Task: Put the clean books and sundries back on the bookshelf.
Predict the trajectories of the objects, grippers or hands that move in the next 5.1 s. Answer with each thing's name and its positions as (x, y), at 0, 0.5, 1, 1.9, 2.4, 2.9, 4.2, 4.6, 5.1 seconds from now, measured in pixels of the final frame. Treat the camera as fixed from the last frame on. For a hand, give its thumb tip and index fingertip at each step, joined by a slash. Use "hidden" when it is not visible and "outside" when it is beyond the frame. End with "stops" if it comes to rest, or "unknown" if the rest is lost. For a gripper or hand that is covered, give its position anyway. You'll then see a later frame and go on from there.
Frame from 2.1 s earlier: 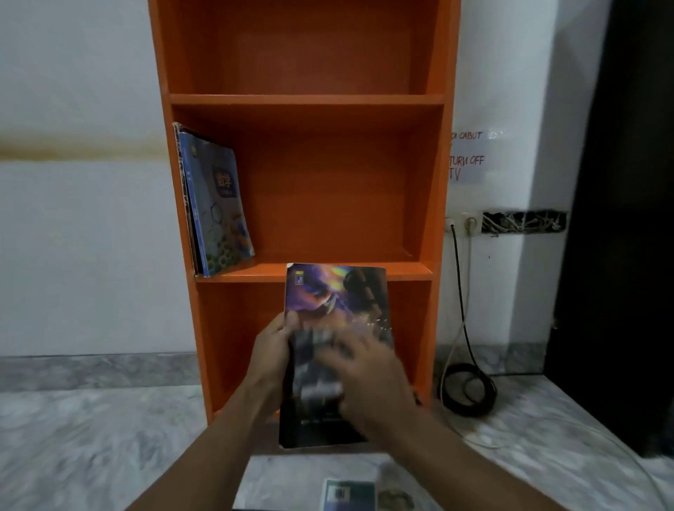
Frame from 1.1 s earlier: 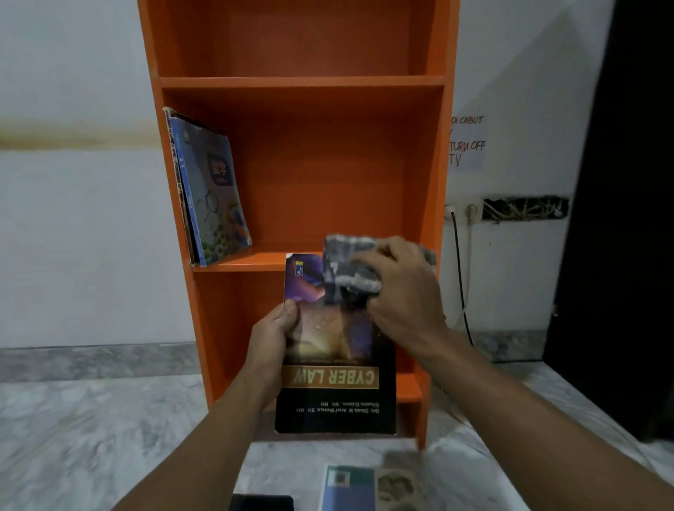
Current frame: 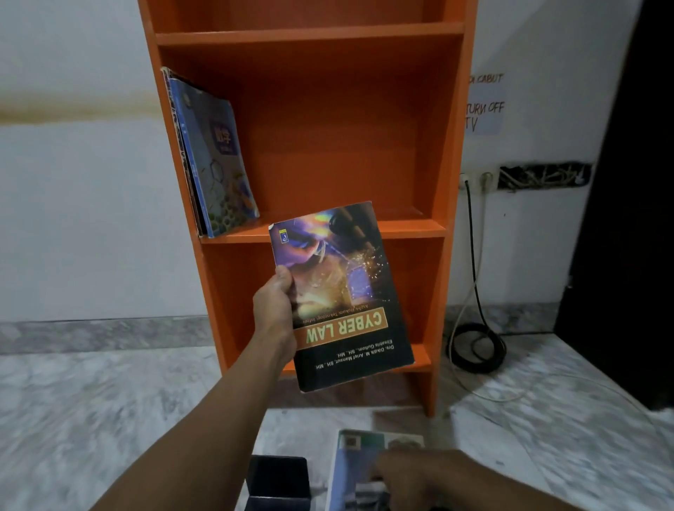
black Cyber Law book: (339, 295) (335, 276) (371, 308) (208, 151) (256, 146) (241, 149) (229, 238) stops
gray plaid cloth: (371, 495) (383, 494) (383, 494) (383, 494) (383, 494) (383, 494) (383, 494) (383, 494) (397, 489)
left hand: (288, 267)/(310, 271) (305, 288)/(308, 297) (352, 343)/(354, 342) (237, 207)/(227, 198) (238, 197)/(228, 188) (224, 199)/(206, 186) (338, 368)/(336, 371) (322, 418)/(320, 425) (337, 493)/(324, 500)
right hand: (385, 495)/(373, 472) (379, 291)/(378, 280) (382, 252)/(394, 201) (285, 208)/(292, 202) (278, 201)/(284, 206) (247, 204)/(253, 208) (378, 388)/(385, 396) outside/(374, 460) outside/(404, 476)

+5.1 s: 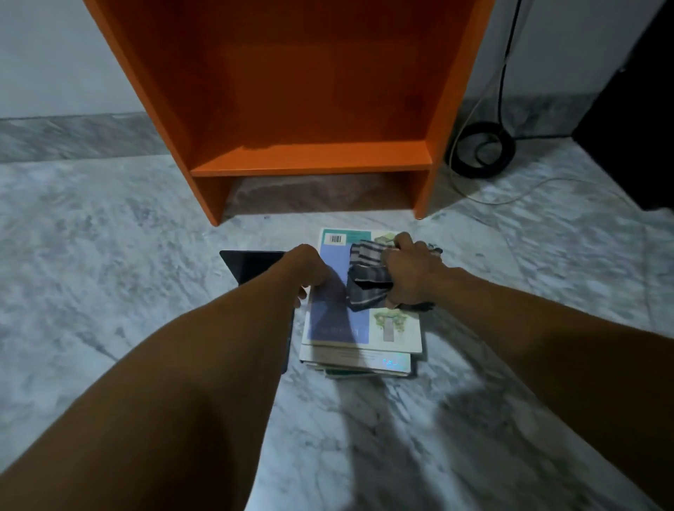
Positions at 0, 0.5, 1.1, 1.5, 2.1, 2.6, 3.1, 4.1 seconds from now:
gray plaid cloth: (381, 276) (381, 276) (395, 172) (376, 300) (380, 270) (364, 297) (308, 244) (364, 245)
blue and green kolam hias book: (362, 292) (366, 288) (354, 224) (360, 145) (354, 144) (349, 119) (322, 103) (318, 117)
left hand: (322, 280)/(310, 286) (337, 283)/(323, 280) (339, 202)/(340, 199) (332, 130)/(340, 113) (318, 130)/(325, 114) (307, 76)/(334, 97) (261, 45)/(315, 73) (260, 36)/(287, 49)
right hand: (391, 307)/(389, 266) (383, 305)/(399, 267) (407, 190)/(407, 171) (394, 285)/(356, 256) (392, 248)/(373, 230) (370, 274)/(341, 255) (324, 252)/(299, 234) (381, 244)/(362, 219)

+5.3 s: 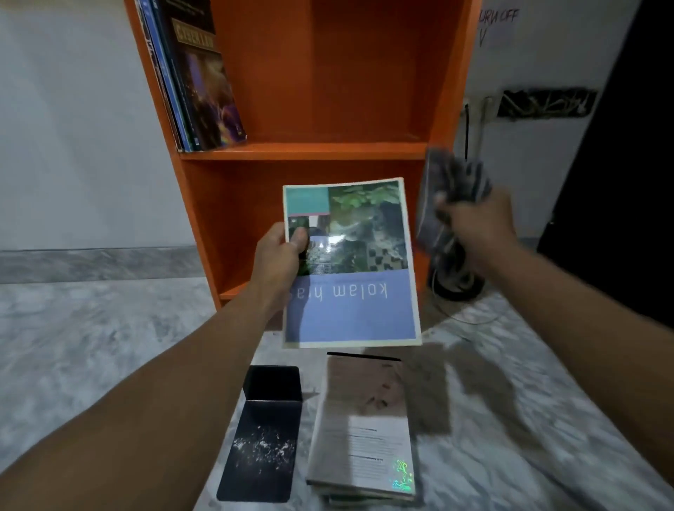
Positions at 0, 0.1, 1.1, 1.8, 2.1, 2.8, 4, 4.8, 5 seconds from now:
gray plaid cloth: (451, 205) (438, 162) (360, 231) (370, 443) (363, 435) (358, 417) stops
blue and green kolam hias book: (350, 262) (358, 265) (344, 266) (340, 270) (332, 278) (320, 251) (237, 68) (213, 70) (204, 72)
left hand: (301, 228)/(307, 224) (311, 227)/(319, 224) (301, 232)/(311, 231) (288, 239)/(302, 241) (278, 251)/(291, 252) (290, 284)/(280, 263) (213, 120)/(198, 131) (201, 120)/(187, 116) (200, 121)/(175, 100)
right hand: (439, 199)/(441, 191) (424, 186)/(416, 173) (369, 242)/(365, 209) (361, 436)/(340, 412) (340, 419)/(332, 372) (340, 223)/(344, 223) (281, 101)/(285, 98) (246, 115)/(254, 105) (233, 123)/(238, 107)

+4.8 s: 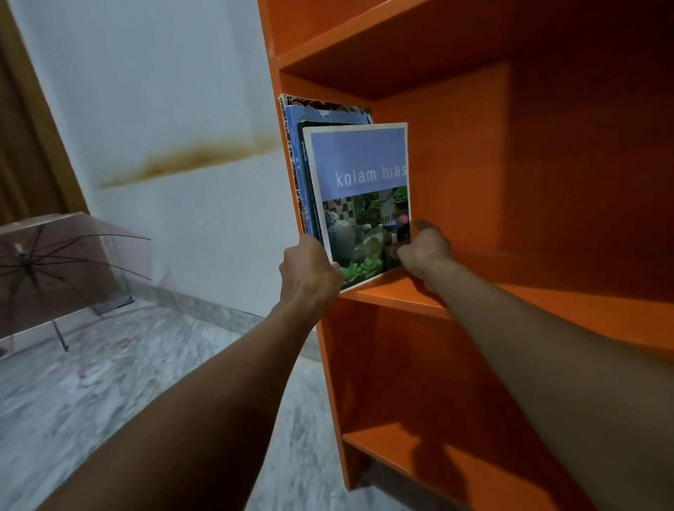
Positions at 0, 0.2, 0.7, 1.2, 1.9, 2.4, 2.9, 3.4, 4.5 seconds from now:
blue and green kolam hias book: (361, 202) (350, 206) (343, 208) (314, 271) stops
left hand: (335, 260)/(324, 255) (334, 261)/(313, 241) (340, 266)/(316, 262) (322, 339)/(317, 348) outside outside outside outside outside
right hand: (395, 243)/(410, 227) (378, 252)/(391, 230) (377, 259)/(388, 239) (387, 265)/(386, 256) outside outside outside outside outside

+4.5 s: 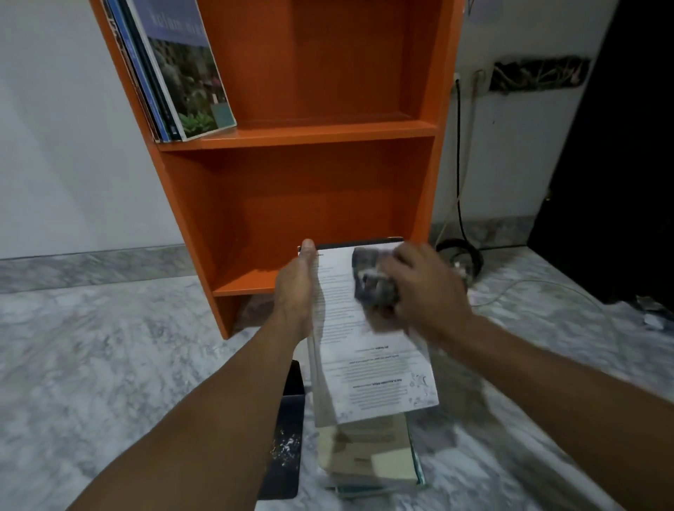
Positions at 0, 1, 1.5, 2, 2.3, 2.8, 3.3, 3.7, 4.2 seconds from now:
gray plaid cloth: (377, 278) (349, 256) (339, 312) (359, 402) (350, 312) (431, 286) (405, 233) (397, 221) (383, 292)
white Allah Mengajariku book: (369, 332) (344, 330) (342, 332) (332, 319) (347, 287) (372, 307) (357, 316) (352, 323) (356, 323)
left hand: (310, 241)/(330, 270) (314, 230)/(328, 261) (300, 236)/(315, 265) (283, 237)/(295, 257) (311, 241)/(307, 253) (311, 247)/(333, 275) (309, 217)/(324, 253) (310, 228)/(323, 257) (317, 227)/(327, 256)
right hand: (394, 293)/(381, 273) (366, 272)/(356, 232) (346, 326)/(343, 299) (389, 411)/(360, 379) (320, 357)/(368, 285) (400, 313)/(400, 299) (408, 272)/(394, 237) (415, 237)/(405, 217) (402, 296)/(379, 273)

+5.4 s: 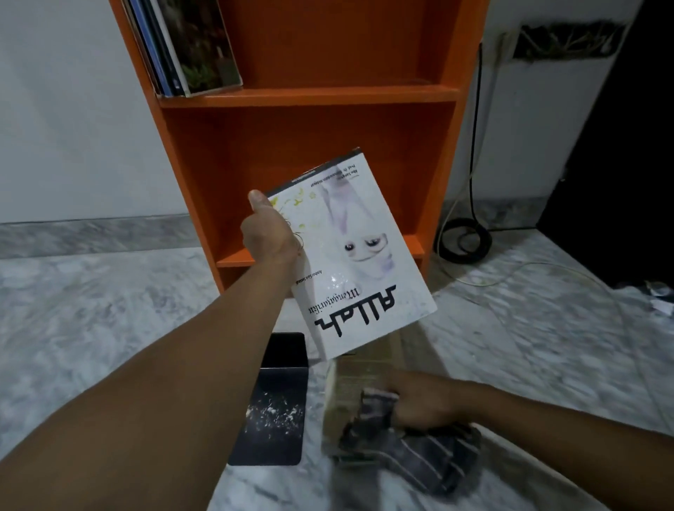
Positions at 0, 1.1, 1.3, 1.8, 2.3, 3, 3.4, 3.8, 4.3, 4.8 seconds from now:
gray plaid cloth: (409, 443) (387, 388) (387, 388) (387, 388) (387, 388) (387, 388) (387, 388) (387, 388) (387, 388) (383, 411)
white Allah Mengajariku book: (348, 253) (352, 177) (302, 133) outside outside outside outside outside outside hidden
left hand: (250, 193)/(283, 214) (339, 268)/(337, 248) (308, 229)/(306, 218) (222, 90)/(204, 109) (209, 59)/(181, 45) (213, 56)/(171, 48) (215, 76)/(178, 55) (212, 153)/(196, 142) (347, 285)/(338, 292) (346, 343)/(339, 339)
right hand: (392, 418)/(381, 417) (325, 125)/(324, 93) (345, 106)/(401, 49) (267, 61)/(283, 38) (262, 32)/(269, 18) (234, 57)/(228, 46) (237, 73)/(235, 62) (253, 130)/(243, 114) (397, 279)/(400, 275) (358, 411)/(376, 359)

